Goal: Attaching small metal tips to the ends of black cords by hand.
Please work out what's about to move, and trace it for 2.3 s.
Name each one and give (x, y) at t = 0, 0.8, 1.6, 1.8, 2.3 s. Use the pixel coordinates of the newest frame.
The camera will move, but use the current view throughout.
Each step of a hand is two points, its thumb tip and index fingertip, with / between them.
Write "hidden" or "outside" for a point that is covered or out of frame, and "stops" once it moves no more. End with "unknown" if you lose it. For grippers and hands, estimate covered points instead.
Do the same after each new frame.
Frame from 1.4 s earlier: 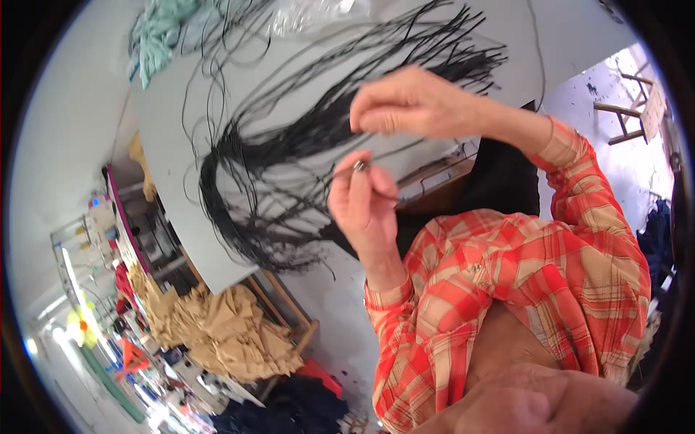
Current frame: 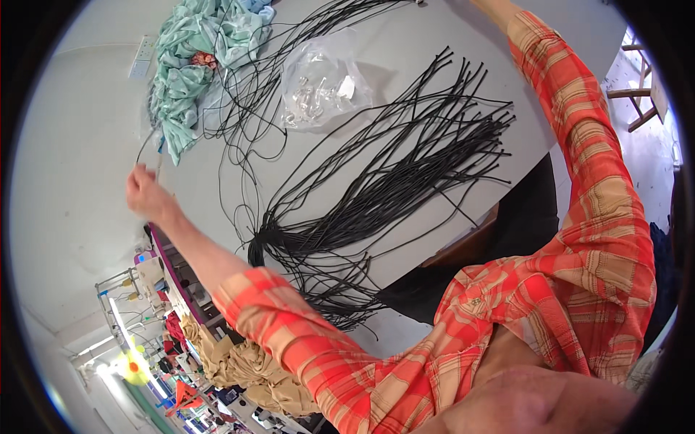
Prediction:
black cord: hidden (427, 68) (335, 172) (348, 167) (346, 172)
left hand: (143, 163)/(149, 161) (391, 111)/(386, 101) (334, 179)/(342, 176) (344, 175)/(352, 172) (346, 180)/(349, 173)
right hand: outside (449, 61)/(449, 57) (323, 85)/(316, 82) (314, 91)/(310, 88) (348, 76)/(346, 77)

